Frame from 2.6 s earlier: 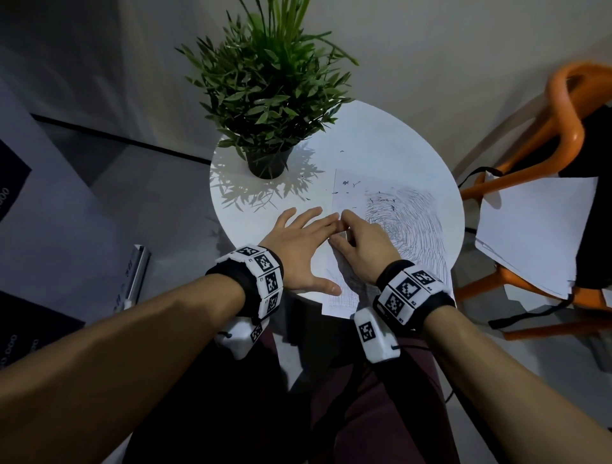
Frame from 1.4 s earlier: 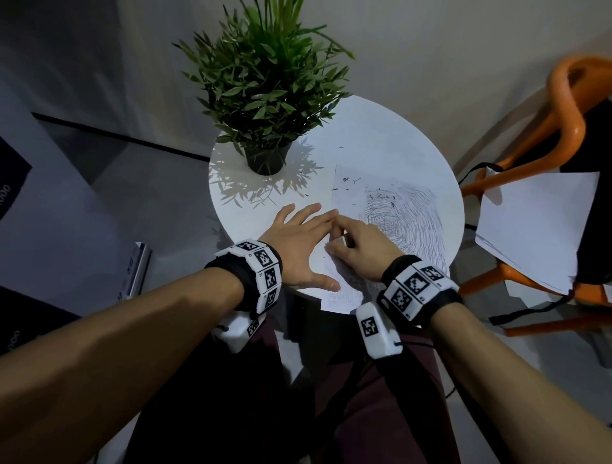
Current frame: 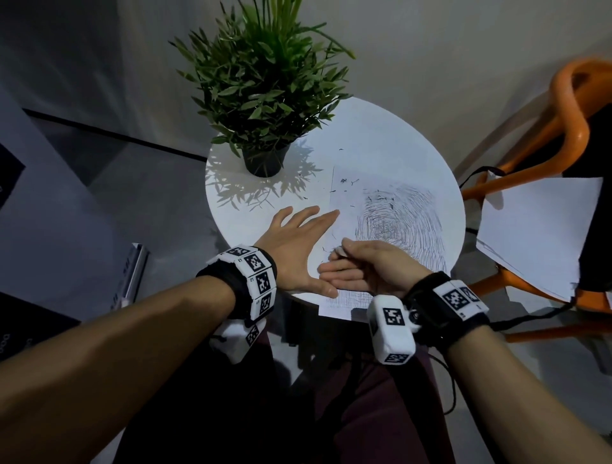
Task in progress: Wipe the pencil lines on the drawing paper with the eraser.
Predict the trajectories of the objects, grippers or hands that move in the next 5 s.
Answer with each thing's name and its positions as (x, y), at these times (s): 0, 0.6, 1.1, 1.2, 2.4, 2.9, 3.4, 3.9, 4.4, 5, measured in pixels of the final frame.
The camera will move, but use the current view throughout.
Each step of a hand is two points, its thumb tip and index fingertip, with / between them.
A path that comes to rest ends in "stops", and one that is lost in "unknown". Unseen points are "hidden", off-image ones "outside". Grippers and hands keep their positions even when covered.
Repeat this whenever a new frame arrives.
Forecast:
small white eraser: (340, 252) (373, 199) (371, 246) (371, 246) (370, 219) (358, 243) (355, 240) (355, 245) (357, 240) hidden
left hand: (340, 291)/(336, 210) (340, 292)/(333, 203) (339, 290)/(343, 222) (343, 289)/(345, 222) (355, 288)/(342, 221) (356, 289)/(342, 220) (354, 286)/(343, 220) (354, 286)/(343, 220) (346, 231)/(346, 194) (350, 225)/(355, 195)
right hand: (342, 238)/(333, 257) (374, 200)/(368, 205) (364, 246)/(369, 248) (363, 245)/(369, 246) (375, 218)/(373, 220) (360, 235)/(363, 241) (348, 242)/(353, 244) (347, 246)/(352, 248) (348, 242)/(359, 243) (352, 239)/(354, 239)

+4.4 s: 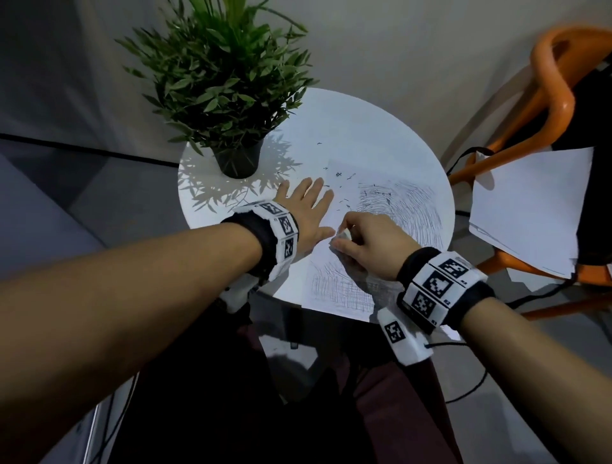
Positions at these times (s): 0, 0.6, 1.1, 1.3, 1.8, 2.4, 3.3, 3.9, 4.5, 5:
left hand: (330, 228)/(327, 190) (334, 222)/(338, 189) (334, 223)/(337, 189) (322, 225)/(337, 188) (334, 223)/(337, 189) (334, 221)/(338, 186) (337, 219)/(336, 179) stops
right hand: (332, 240)/(345, 240) (335, 236)/(339, 236) (326, 262)/(335, 264) (326, 237)/(332, 235) (323, 262)/(330, 262) (327, 276)/(333, 276) (318, 258)/(321, 254) (323, 248)/(326, 244) (324, 273)/(321, 270) (316, 271)/(315, 266)

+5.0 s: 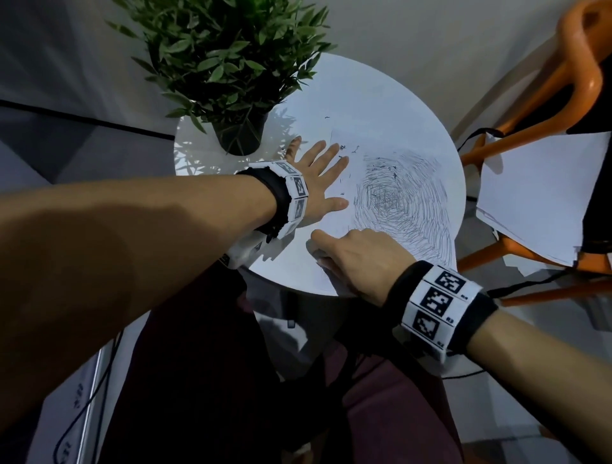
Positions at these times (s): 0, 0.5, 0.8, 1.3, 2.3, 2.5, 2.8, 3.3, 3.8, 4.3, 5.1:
small white eraser: hidden (321, 236) (327, 235) (338, 233) hidden hidden hidden hidden (377, 232) (362, 239) hidden
left hand: (346, 199)/(347, 156) (346, 200)/(346, 157) (345, 200)/(346, 157) (345, 202)/(345, 158) (345, 202)/(346, 158) (345, 201)/(346, 158) (345, 201)/(345, 157) (344, 202)/(345, 159) (346, 199)/(346, 157) (320, 215)/(343, 191) (330, 274)/(342, 218)
right hand: (322, 254)/(321, 249) (321, 236)/(325, 235) (319, 238)/(325, 232) (344, 221)/(340, 238) (315, 236)/(316, 231) (318, 229)/(321, 223) (320, 225)/(326, 216) (316, 236)/(320, 231) (363, 229)/(371, 247) (354, 234)/(364, 250) (326, 249)/(328, 235)

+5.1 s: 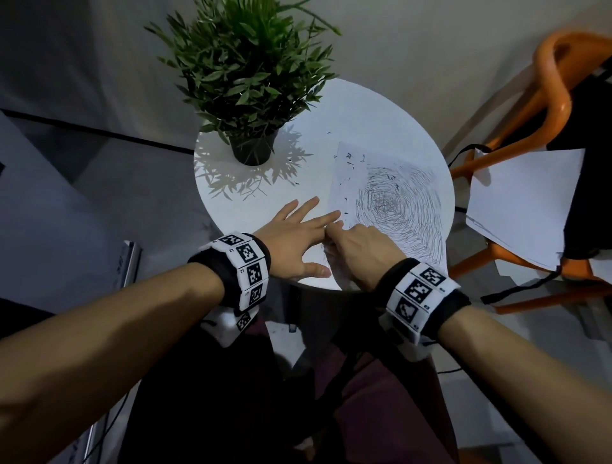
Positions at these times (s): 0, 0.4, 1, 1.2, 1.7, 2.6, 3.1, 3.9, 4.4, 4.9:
left hand: (332, 270)/(343, 221) (332, 270)/(340, 224) (331, 269)/(343, 218) (332, 270)/(344, 220) (329, 227)/(339, 227) (322, 219)/(350, 214) (328, 223)/(350, 216) (328, 222)/(351, 214) (325, 220)/(350, 211) (324, 219)/(351, 211)
right hand: (329, 247)/(331, 236) (332, 243)/(334, 231) (330, 247)/(330, 247) (330, 243)/(338, 240) (331, 236)/(327, 221) (328, 237)/(326, 238) (328, 256)/(322, 252) (327, 257)/(327, 256) (334, 245)/(325, 239) (330, 240)/(326, 229)

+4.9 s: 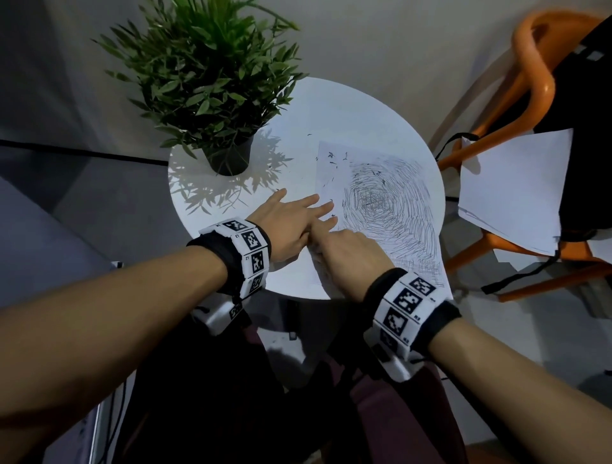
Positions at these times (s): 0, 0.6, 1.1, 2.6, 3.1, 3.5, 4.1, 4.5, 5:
small white eraser: hidden hidden hidden (324, 250) (332, 250) (361, 216) (366, 210) (358, 229) (334, 254)
left hand: (311, 225)/(339, 215) (313, 226)/(338, 215) (311, 228)/(339, 217) (325, 242)/(339, 223) (322, 239)/(339, 219) (305, 217)/(337, 212) (294, 219)/(325, 189) (314, 248)/(331, 212) (314, 242)/(330, 227)
right hand: (319, 248)/(313, 237) (317, 257)/(314, 244) (317, 257)/(311, 243) (318, 253)/(318, 245) (323, 251)/(329, 253) (359, 214)/(357, 219) (364, 208)/(363, 212) (351, 226)/(352, 228) (324, 254)/(331, 257)

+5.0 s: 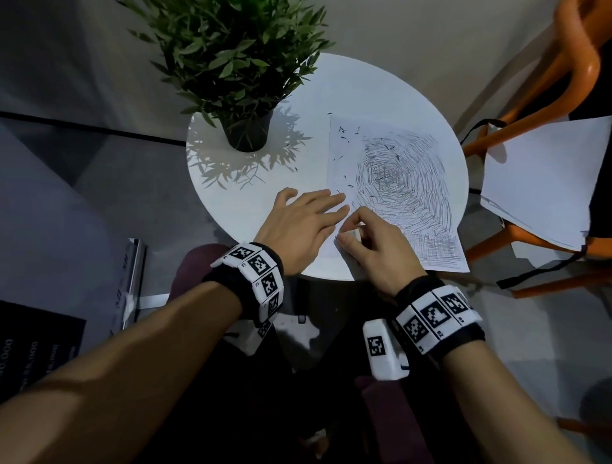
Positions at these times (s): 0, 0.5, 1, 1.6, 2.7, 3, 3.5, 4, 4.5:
small white eraser: (351, 235) (342, 245) (345, 239) (340, 244) (360, 242) (362, 245) (345, 249) (361, 247) (350, 246)
left hand: (331, 222)/(348, 208) (332, 221)/(347, 206) (332, 222)/(347, 206) (331, 223)/(347, 208) (328, 241)/(345, 204) stops
right hand: (341, 235)/(348, 238) (332, 243)/(340, 249) (337, 237)/(343, 243) (331, 244)/(338, 247) (347, 241)/(355, 246) (351, 243)/(357, 246) (331, 249)/(344, 252) (351, 245)/(359, 248) (337, 246)/(349, 250)

